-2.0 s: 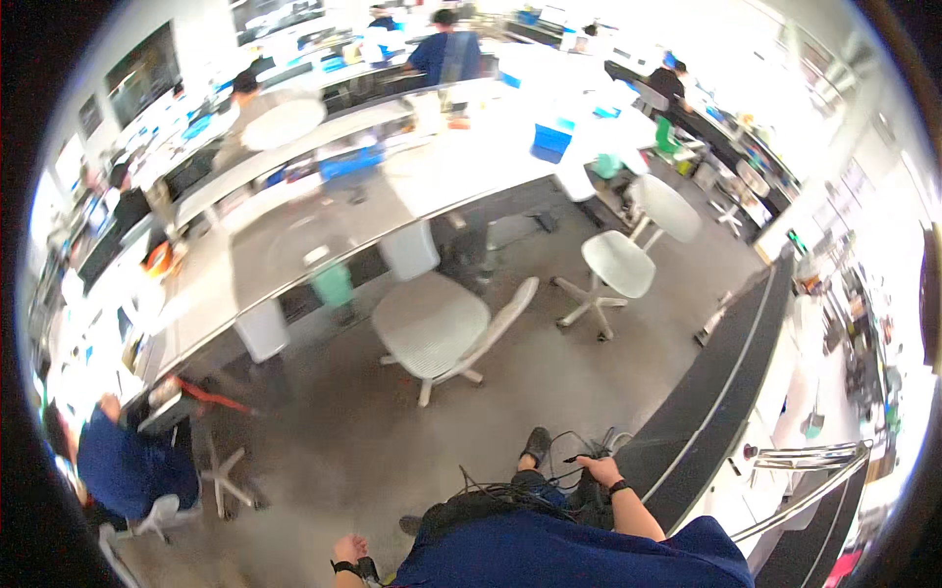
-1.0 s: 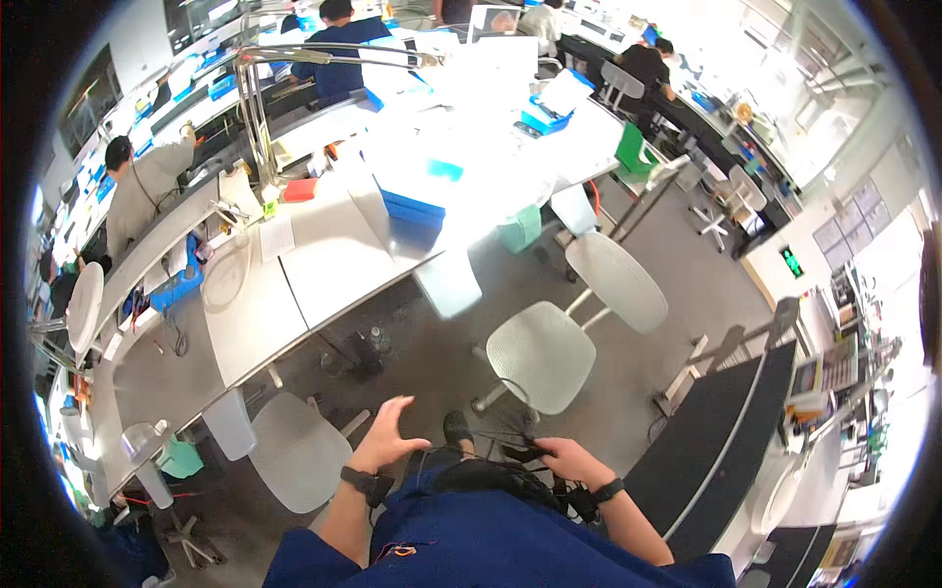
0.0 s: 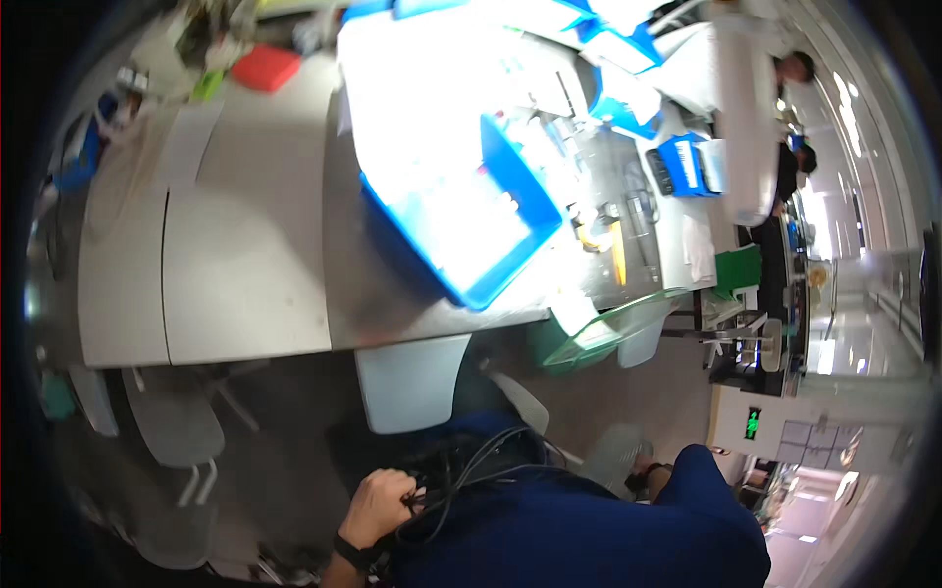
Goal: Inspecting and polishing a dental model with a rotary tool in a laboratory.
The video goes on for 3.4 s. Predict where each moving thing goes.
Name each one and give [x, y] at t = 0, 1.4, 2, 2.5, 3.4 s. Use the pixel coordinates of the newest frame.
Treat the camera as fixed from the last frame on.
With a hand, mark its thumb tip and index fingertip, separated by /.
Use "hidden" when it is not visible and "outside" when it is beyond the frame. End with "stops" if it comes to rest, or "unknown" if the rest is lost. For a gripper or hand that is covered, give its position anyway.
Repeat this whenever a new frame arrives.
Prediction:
left hand: [423, 495]/[404, 497] [509, 436]/[515, 409] [566, 424]/[559, 422] [488, 311]/[483, 308] [491, 331]/[490, 323]
right hand: [647, 445]/[656, 449] [550, 428]/[539, 426] [538, 483]/[542, 442] [544, 440]/[542, 421] [559, 436]/[556, 418]

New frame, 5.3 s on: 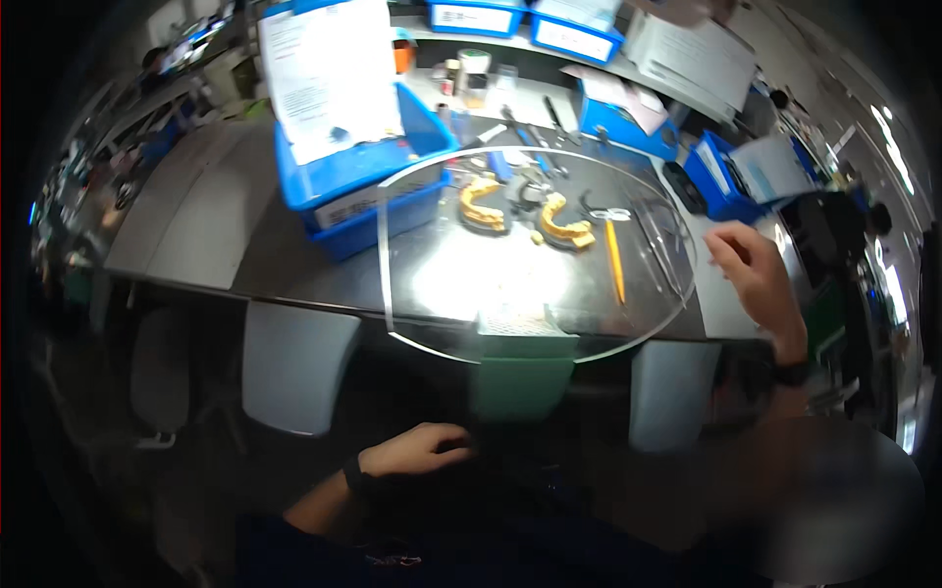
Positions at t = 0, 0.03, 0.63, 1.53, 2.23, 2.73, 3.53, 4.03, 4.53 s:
left hand: [467, 452]/[472, 443] [467, 456]/[472, 446] [460, 420]/[458, 401] [434, 428]/[435, 412] [463, 410]/[459, 403] unknown
right hand: [703, 226]/[698, 230] [726, 255]/[720, 258] [639, 409]/[642, 402] [622, 423]/[624, 410] [571, 472]/[574, 467] [590, 436]/[593, 432] [707, 220]/[707, 247] [603, 231]/[600, 249] [552, 271]/[550, 260]

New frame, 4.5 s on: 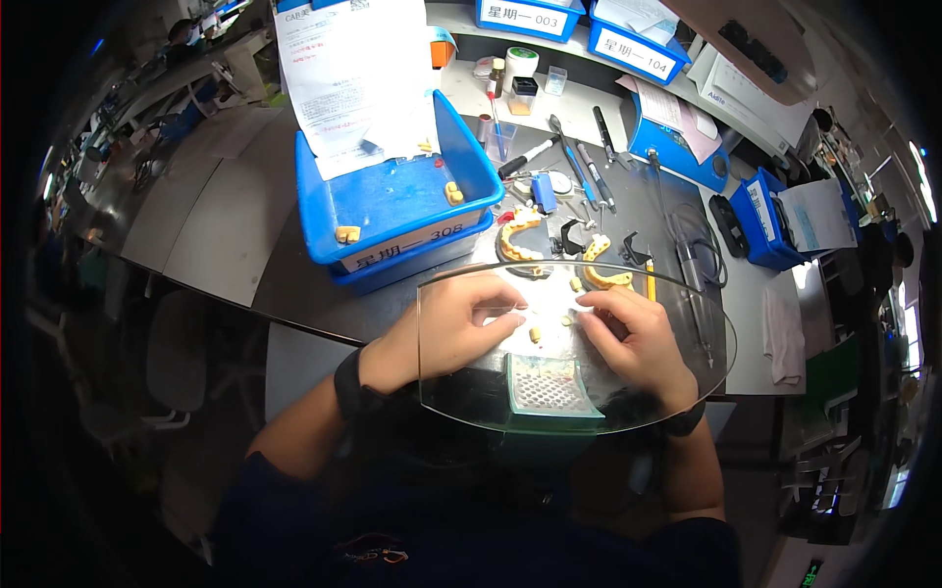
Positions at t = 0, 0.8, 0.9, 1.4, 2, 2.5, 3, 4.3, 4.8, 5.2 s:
small yellow tooth die: [536, 335] [564, 325] [564, 325] [568, 339] [571, 345] [569, 348] [569, 339] [568, 342] [572, 350] [572, 353]
small ivory dental crown: [567, 318] [589, 318] [583, 322] [581, 338] [576, 341] [571, 337] [566, 333] [566, 339] [567, 345] [568, 349]
left hand: [516, 324]/[517, 308] [557, 341]/[564, 318] [559, 347]/[565, 324] [554, 353]/[556, 334] [555, 360]/[561, 340] [559, 364]/[568, 341] [552, 351]/[548, 338] [551, 354]/[554, 337] [551, 358]/[555, 340] [554, 362]/[559, 346]
right hand: [588, 321]/[588, 307] [588, 327]/[591, 308] [585, 339]/[589, 317] [576, 354]/[584, 330] [574, 358]/[579, 336] [573, 357]/[571, 338] [571, 355]/[575, 330] [571, 353]/[579, 333] [569, 361]/[577, 339] [566, 365]/[581, 343]

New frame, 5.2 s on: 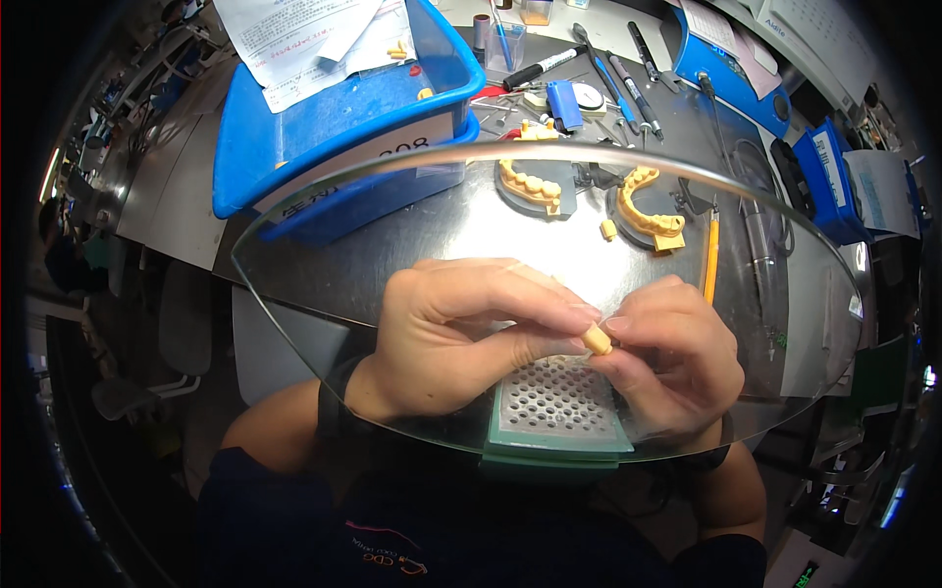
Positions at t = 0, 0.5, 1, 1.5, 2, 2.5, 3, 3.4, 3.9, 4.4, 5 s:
dark gray rotary handpiece: [760, 247] [760, 247] [760, 247] [759, 245] [816, 173] [735, 87] [742, 66] [728, 73] [828, 206] [743, 276] [811, 173]
yellow pencil: [711, 259] [711, 259] [711, 259] [711, 259] [711, 259] [711, 259] [711, 259] [711, 259] [711, 259] [714, 261] [642, 100]
small yellow tooth die: [596, 340] [597, 337] [582, 333] [558, 304] [532, 275] stops
small ivory dental crown: [590, 332] [590, 330] [580, 316] [570, 301] [560, 287] stops
left hand: [568, 352]/[575, 331] [567, 347]/[573, 328] [556, 347]/[571, 328] [496, 274]/[497, 250] [417, 193]/[430, 155] [684, 105]/[670, 140] [664, 87]/[661, 124] [615, 106]/[604, 104] [493, 163]/[498, 131] [475, 171]/[461, 158] [504, 163]/[514, 151]
right hand: [586, 356]/[611, 328] [590, 353]/[610, 326] [589, 346]/[608, 321] [753, 243]/[772, 237] [820, 151]/[811, 181] [721, 46]/[686, 57] [769, 27]/[731, 48] [766, 25]/[742, 61] [802, 156]/[809, 188] [728, 303]/[736, 307] [821, 57]/[822, 93]

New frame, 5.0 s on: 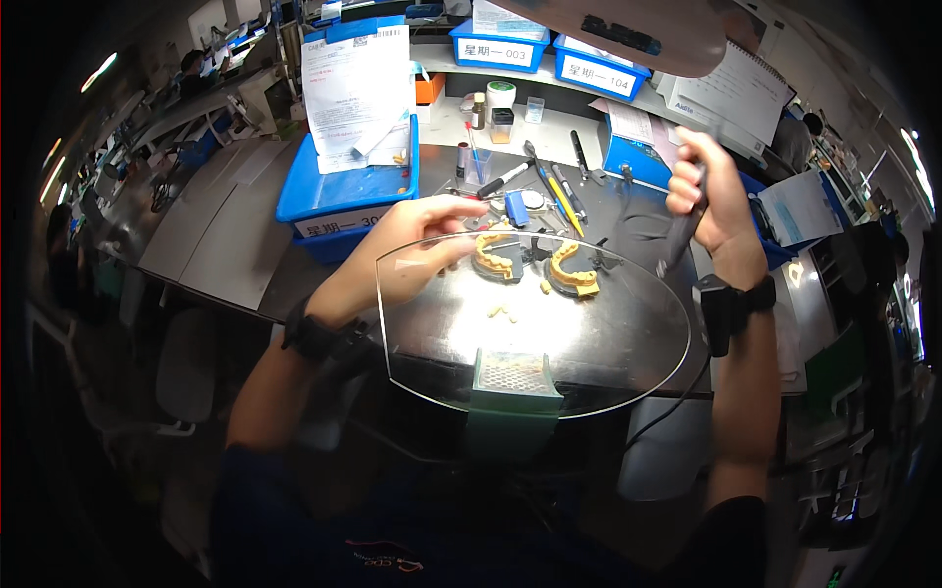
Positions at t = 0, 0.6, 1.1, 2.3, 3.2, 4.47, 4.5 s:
dark gray rotary handpiece: [687, 218] [665, 199] [646, 211] [650, 332] [629, 317] [607, 323] [606, 322]
small yellow tooth die: [495, 312] hidden hidden hidden [488, 302] [519, 313] [520, 312]
thin metal bur: hidden [594, 215] [578, 231] [573, 303] hidden hidden hidden
left hand: [477, 244]/[482, 238] [576, 233]/[598, 222] [567, 243]/[586, 226] [502, 319]/[508, 299] [490, 320]/[496, 293] [516, 306]/[523, 304] [516, 305]/[522, 303]
right hand: [685, 131]/[688, 157] [722, 157]/[720, 189] [714, 162]/[706, 187] [608, 302]/[606, 288] [584, 290]/[575, 277] [537, 324]/[544, 280] [536, 326]/[543, 280]

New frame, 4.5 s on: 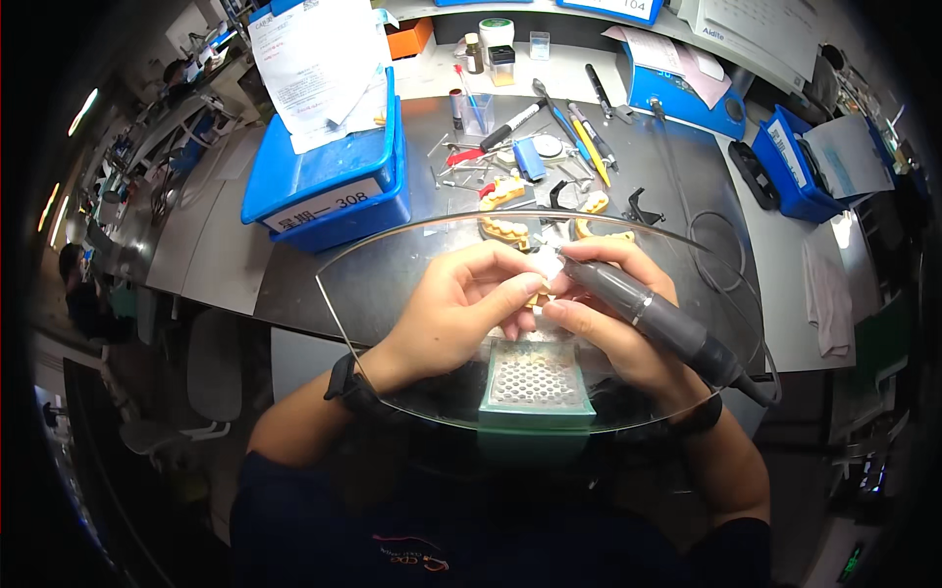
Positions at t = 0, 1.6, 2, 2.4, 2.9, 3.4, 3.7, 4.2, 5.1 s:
dark gray rotary handpiece: [651, 315] [647, 320] [649, 324] [646, 323] [640, 323] [692, 283] [685, 285] [680, 286] [671, 292]
small yellow tooth die: [539, 298] [559, 309] [560, 311] [559, 312] [557, 314] [571, 253] [566, 255] [567, 255] hidden
small yellow tooth die: [571, 255] [571, 255] [571, 255] [571, 255] [571, 255] [571, 255] hidden hidden [576, 280]
left hand: [534, 287]/[543, 282] [533, 324]/[544, 294] [533, 322]/[540, 301] [541, 334]/[545, 305] [539, 338]/[542, 307] [487, 279]/[485, 262] [490, 283]/[488, 268] [499, 294]/[493, 278] [510, 301]/[501, 287]
right hand: [561, 311]/[567, 251] [575, 320]/[585, 273] [580, 324]/[590, 278] [577, 330]/[587, 280] [573, 327]/[580, 282] [606, 245]/[606, 219] [601, 251]/[600, 233] [599, 255]/[598, 239] [590, 290]/[592, 255]

